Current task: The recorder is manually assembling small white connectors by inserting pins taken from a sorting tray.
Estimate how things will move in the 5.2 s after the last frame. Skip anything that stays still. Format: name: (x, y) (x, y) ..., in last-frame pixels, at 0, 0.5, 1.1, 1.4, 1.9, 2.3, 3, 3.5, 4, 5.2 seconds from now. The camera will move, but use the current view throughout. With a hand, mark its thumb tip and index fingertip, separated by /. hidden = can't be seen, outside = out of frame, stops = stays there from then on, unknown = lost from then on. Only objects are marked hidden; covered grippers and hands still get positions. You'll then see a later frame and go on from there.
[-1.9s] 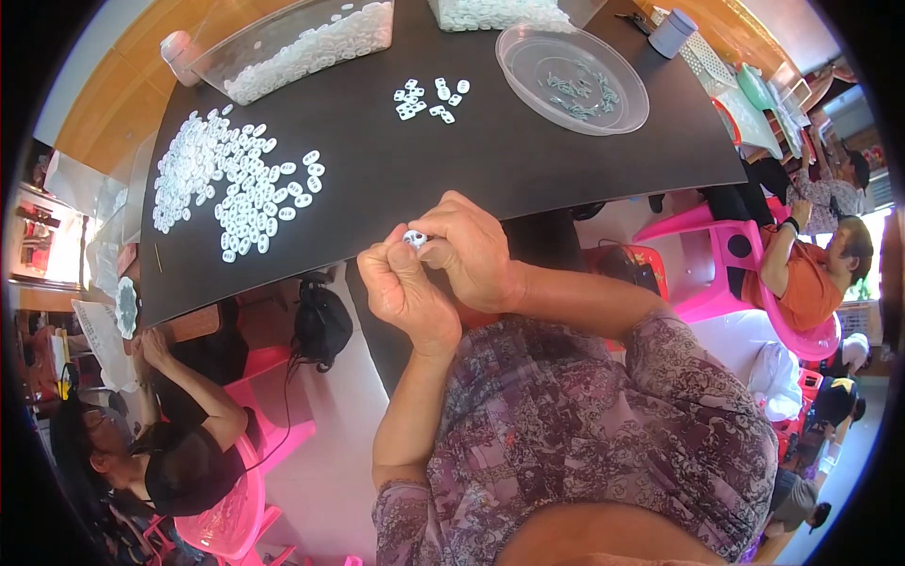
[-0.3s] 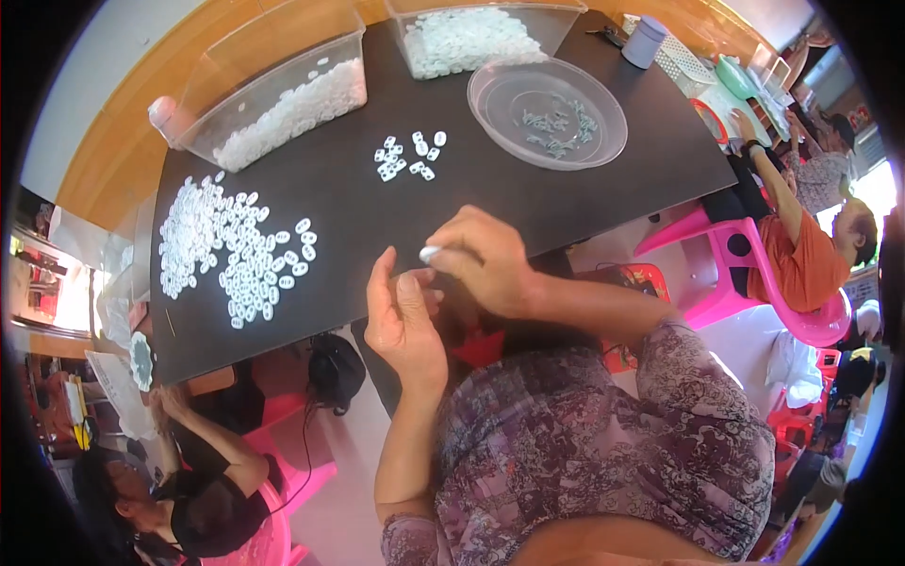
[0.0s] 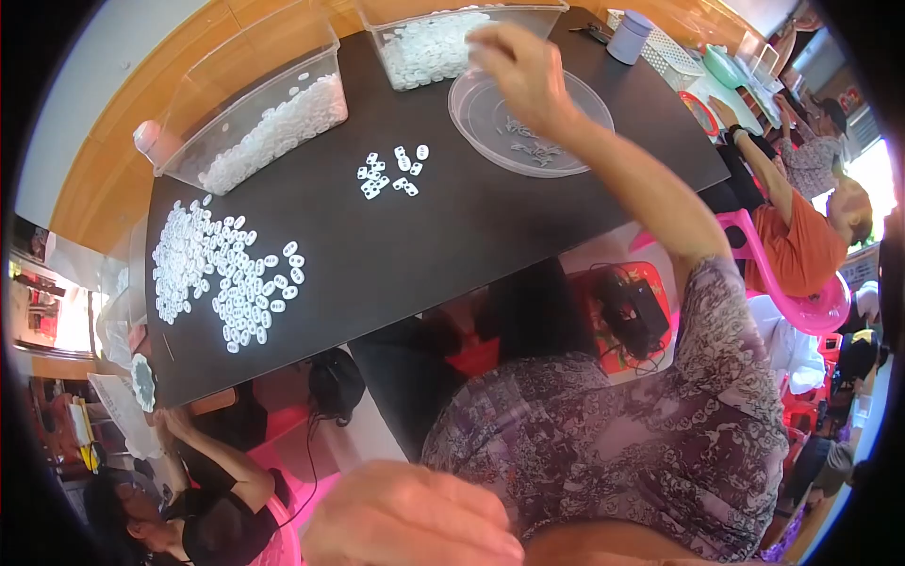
white two-hole connector plate: (416, 168) (416, 168) (424, 186) (428, 195) (427, 204) (409, 257) (404, 275) (416, 269) (406, 268) (400, 303)
left hand: outside outside (416, 557)/(461, 538) (409, 324)/(417, 312) (398, 288)/(401, 279) (409, 261)/(407, 252) (398, 273)/(404, 274) (410, 268)/(415, 269) (402, 267)/(406, 264) (401, 295)/(406, 292)
right hand: (475, 54)/(471, 43) (439, 14)/(432, 8) (442, 182)/(435, 181) (437, 189)/(434, 184) (441, 197)/(440, 190) (430, 253)/(428, 250) (505, 151)/(507, 150) (506, 128)/(510, 128) (501, 126)/(504, 123) unknown

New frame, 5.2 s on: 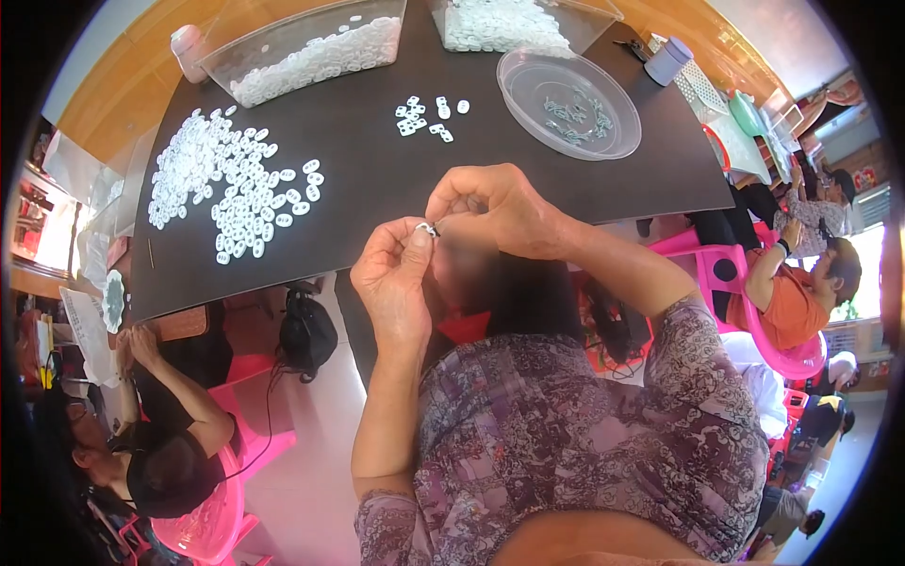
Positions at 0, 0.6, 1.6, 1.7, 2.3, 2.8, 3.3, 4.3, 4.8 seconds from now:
white two-hole connector plate: (426, 228) (411, 227) (408, 231) (409, 228) (396, 218) (397, 215) (405, 213) (397, 228) (397, 231)
white oval connector cap: (462, 106) (462, 106) (462, 106) (462, 106) (458, 105) (454, 104) (434, 211) (421, 215) (414, 215)
small metal pin: hidden (419, 228) hidden hidden (405, 212) (405, 211) (414, 208) (406, 223) (406, 227)
left hand: (422, 227)/(428, 225) (410, 226)/(415, 222) (407, 230)/(413, 226) (408, 229)/(414, 225) (392, 216)/(399, 212) (392, 214)/(398, 212) (401, 213)/(405, 208) (395, 228)/(397, 221) (396, 230)/(395, 221)

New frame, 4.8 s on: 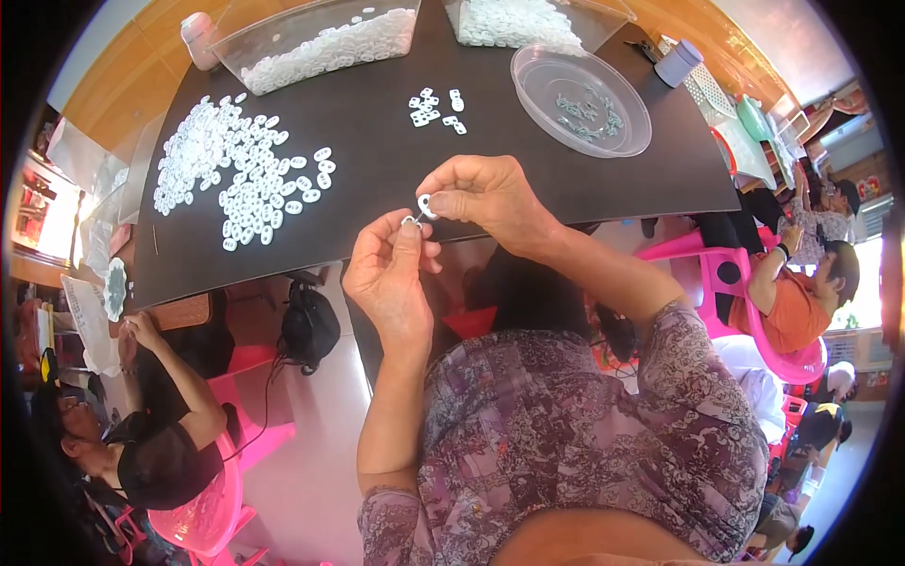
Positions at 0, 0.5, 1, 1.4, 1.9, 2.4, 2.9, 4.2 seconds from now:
white two-hole connector plate: (410, 221) (412, 222) (414, 224) (412, 227) (418, 224) (424, 222) (427, 222) (434, 221)
white oval connector cap: (427, 205) (428, 209) (429, 214) (423, 214) (422, 220) (428, 220) (436, 219) (451, 208)
right hand: (434, 202)/(425, 196) (435, 204)/(427, 199) (435, 207)/(424, 203) (432, 210)/(423, 206) (436, 214)/(426, 206) (441, 217)/(432, 208) (446, 235)/(435, 207) (449, 230)/(445, 200)

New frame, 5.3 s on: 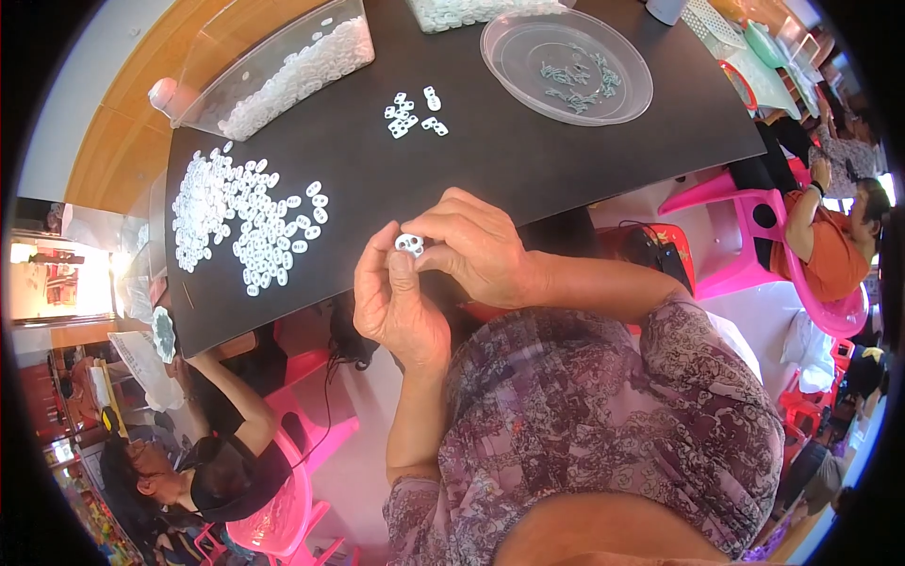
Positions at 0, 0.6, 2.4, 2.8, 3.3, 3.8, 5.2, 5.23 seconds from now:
white two-hole connector plate: (409, 246) (409, 260) (401, 287) (399, 292) (395, 282) hidden hidden hidden
white oval connector cap: (409, 242) (409, 257) (401, 285) (399, 290) (395, 281) hidden hidden hidden
white two-hole connector plate: (440, 129) (440, 129) (440, 129) (440, 129) (440, 129) (440, 129) (438, 174) (437, 172)
left hand: (397, 254)/(391, 236) (398, 278)/(392, 252) (391, 301)/(386, 278) (386, 309)/(386, 285) (382, 297)/(384, 277) (419, 145)/(428, 123) (425, 182)/(430, 175) (427, 181)/(430, 176)
right hand: (416, 260)/(415, 227) (412, 267)/(412, 242) (412, 293)/(399, 273) (410, 296)/(398, 277) (407, 286)/(395, 268) (473, 3)/outside (552, 71)/(550, 73) (554, 79)/(552, 81)

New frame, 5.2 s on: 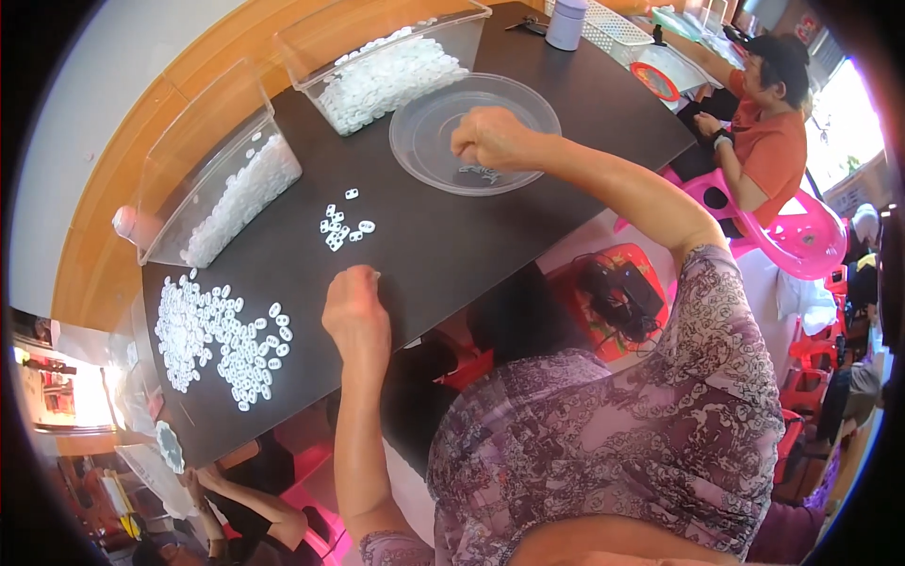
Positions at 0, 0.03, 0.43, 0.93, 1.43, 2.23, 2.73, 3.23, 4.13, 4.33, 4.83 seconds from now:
white two-hole connector plate: (378, 275) (376, 274) (381, 305) (398, 318) (388, 320) (385, 328) (386, 335) (372, 337) (363, 335) stops
small metal pin: hidden hidden hidden hidden hidden (395, 331) (392, 338) (378, 334) (368, 334) stops
left hand: (368, 284)/(371, 278) (369, 283)/(370, 278) (378, 306)/(381, 303) (395, 319)/(394, 308) (385, 320)/(384, 313) (381, 327)/(384, 323) (385, 335)/(388, 332) (369, 338)/(372, 334) (361, 337)/(363, 333) stops
right hand: (462, 144)/(461, 146) (465, 150)/(465, 152) (467, 151)/(464, 152) (458, 156)/(455, 155) (455, 149)/(456, 142) (400, 321)/(402, 314) (394, 332)/(394, 323) (383, 329)/(380, 320) (376, 323)/(372, 320) (374, 328)/(373, 324) (373, 300)/(371, 299)

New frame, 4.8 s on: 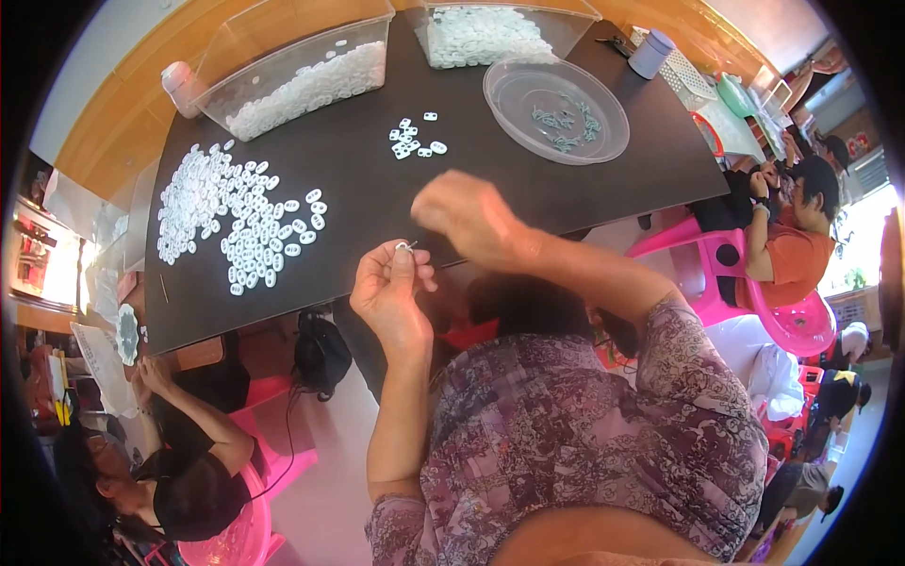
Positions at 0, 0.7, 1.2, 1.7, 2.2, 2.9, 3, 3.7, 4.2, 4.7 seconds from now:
white oval connector cap: (438, 147) (448, 149) (431, 239) (444, 230) (431, 228) (418, 239) stops
right hand: (432, 212)/(429, 212) (452, 156)/(457, 148) (435, 241)/(437, 232) (449, 230)/(439, 222) (438, 227)/(430, 222) (428, 239)/(419, 234) (426, 240)/(417, 238) (432, 243)/(418, 238) (432, 255)/(418, 238) (430, 258)/(418, 236)

